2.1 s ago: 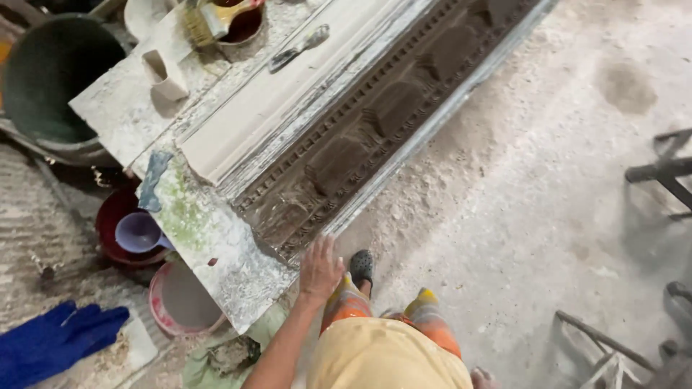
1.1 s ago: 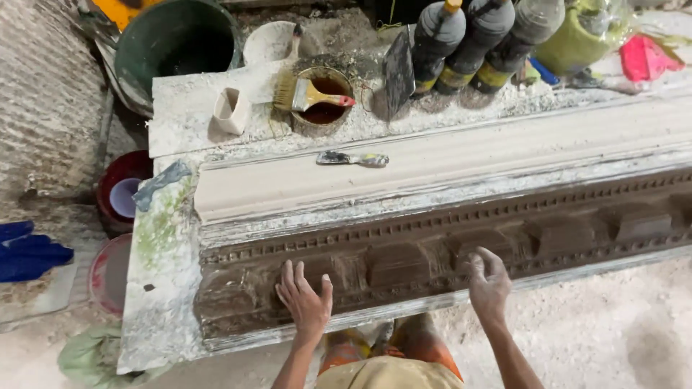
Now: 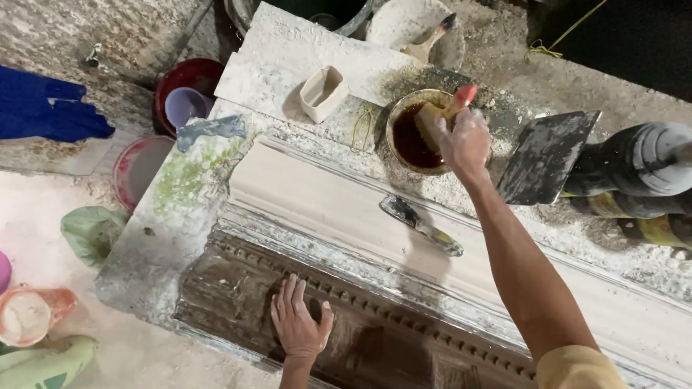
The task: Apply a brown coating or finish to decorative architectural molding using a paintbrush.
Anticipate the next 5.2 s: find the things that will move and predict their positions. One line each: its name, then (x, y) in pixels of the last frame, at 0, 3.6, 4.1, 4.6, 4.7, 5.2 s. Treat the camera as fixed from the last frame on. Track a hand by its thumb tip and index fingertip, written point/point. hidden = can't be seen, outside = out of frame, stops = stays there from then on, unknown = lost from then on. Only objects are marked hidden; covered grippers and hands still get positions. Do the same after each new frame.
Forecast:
wide paintbrush with red-tipped handle: (447, 116) outside outside outside outside outside
left hand: (326, 304)/(302, 282) outside outside outside outside outside
right hand: (441, 117)/(455, 124) outside outside outside outside outside

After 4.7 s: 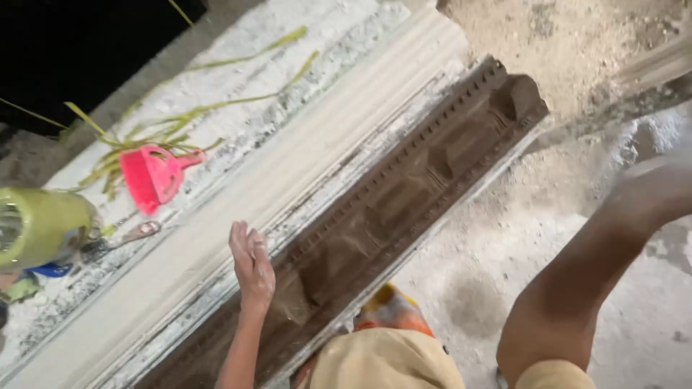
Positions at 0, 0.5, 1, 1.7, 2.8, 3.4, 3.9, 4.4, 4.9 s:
wide paintbrush with red-tipped handle: (646, 146) outside outside outside outside outside outside outside outside
left hand: (261, 255)/(241, 235) (305, 228)/(283, 215) (310, 254)/(289, 239) outside outside outside outside outside outside
right hand: outside (679, 91)/(687, 89) (655, 139)/(659, 142) outside outside outside outside outside outside

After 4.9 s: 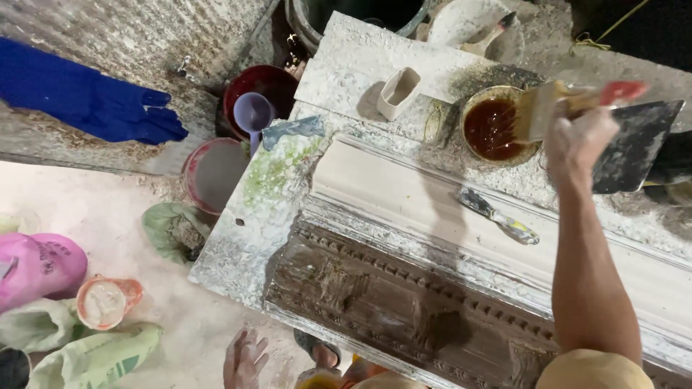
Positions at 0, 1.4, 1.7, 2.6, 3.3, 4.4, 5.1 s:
wide paintbrush with red-tipped handle: (568, 105) outside outside hidden outside outside outside
left hand: (245, 348)/(244, 332) (219, 322)/(231, 293) (321, 338)/(320, 298) outside/(648, 379) outside outside outside
right hand: (564, 92)/(564, 101) outside outside outside outside outside outside

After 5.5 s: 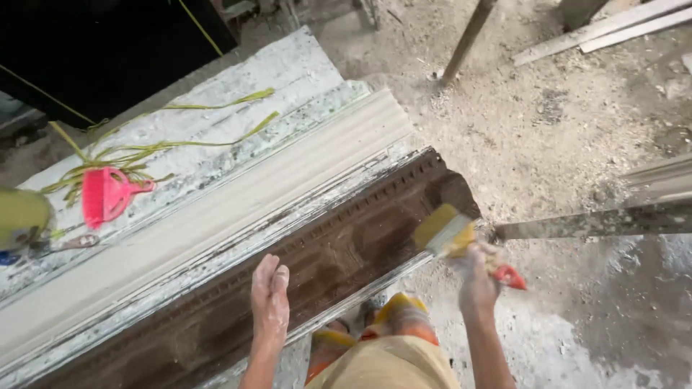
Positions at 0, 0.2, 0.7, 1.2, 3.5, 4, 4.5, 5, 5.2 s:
wide paintbrush with red-tipped handle: (463, 242) (352, 289) (426, 248) (443, 243) outside outside outside outside outside
left hand: (280, 270)/(274, 254) (265, 281)/(255, 262) (226, 331)/(212, 316) outside/(182, 385) outside outside outside outside outside
right hand: (469, 244)/(472, 252) (370, 284)/(363, 275) (431, 253)/(423, 251) (449, 253)/(443, 255) outside outside outside outside outside

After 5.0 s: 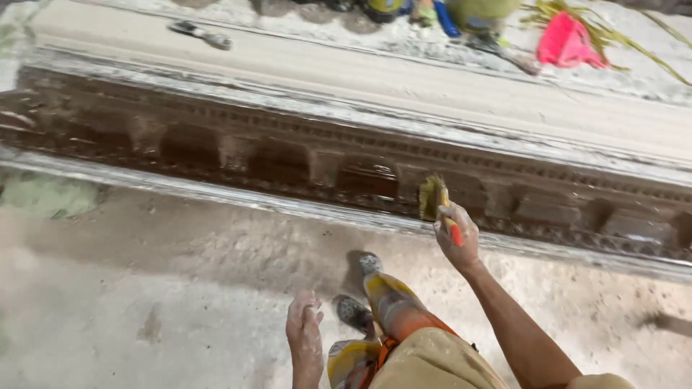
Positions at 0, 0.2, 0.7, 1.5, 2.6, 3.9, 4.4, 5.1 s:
wide paintbrush with red-tipped handle: (443, 205) (527, 222) outside outside outside outside (678, 181) (362, 113)
left hand: (309, 308)/(309, 293) (347, 304)/(342, 291) (468, 281)/(453, 270) (524, 261)/(511, 243) (599, 279)/(578, 268) outside/(685, 237) (603, 252)/(581, 242) (358, 249)/(350, 237)
right hand: (439, 225)/(442, 209) (521, 241)/(527, 227) outside outside outside outside (679, 190)/(672, 181) (358, 118)/(354, 115)

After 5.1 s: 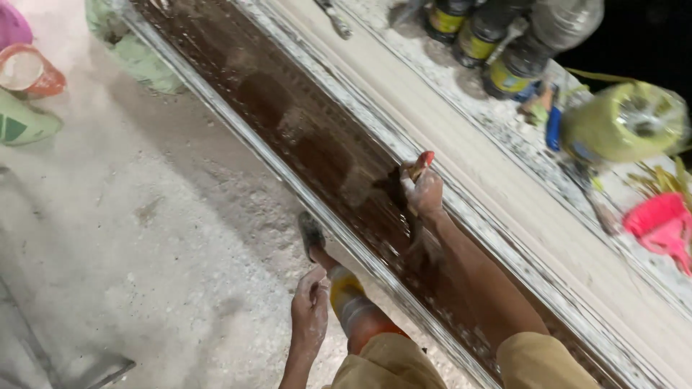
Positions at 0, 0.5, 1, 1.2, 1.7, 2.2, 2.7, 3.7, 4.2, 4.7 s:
wide paintbrush with red-tipped handle: (413, 172) (266, 23) outside (255, 31) outside (227, 20) outside outside (244, 35) (244, 53)
left hand: (323, 288)/(324, 271) (204, 132)/(209, 132) (139, 119)/(146, 120) (144, 116)/(153, 116) (71, 7)/(89, 9) (54, 2)/(74, 5) outside/(94, 3) outside/(112, 3) outside/(122, 3) outside
right hand: (406, 174)/(405, 168) (254, 24)/(261, 23) outside (246, 25)/(254, 39) outside (216, 19)/(222, 33) outside (187, 0)/outside (243, 30)/(236, 45) (243, 44)/(249, 54)

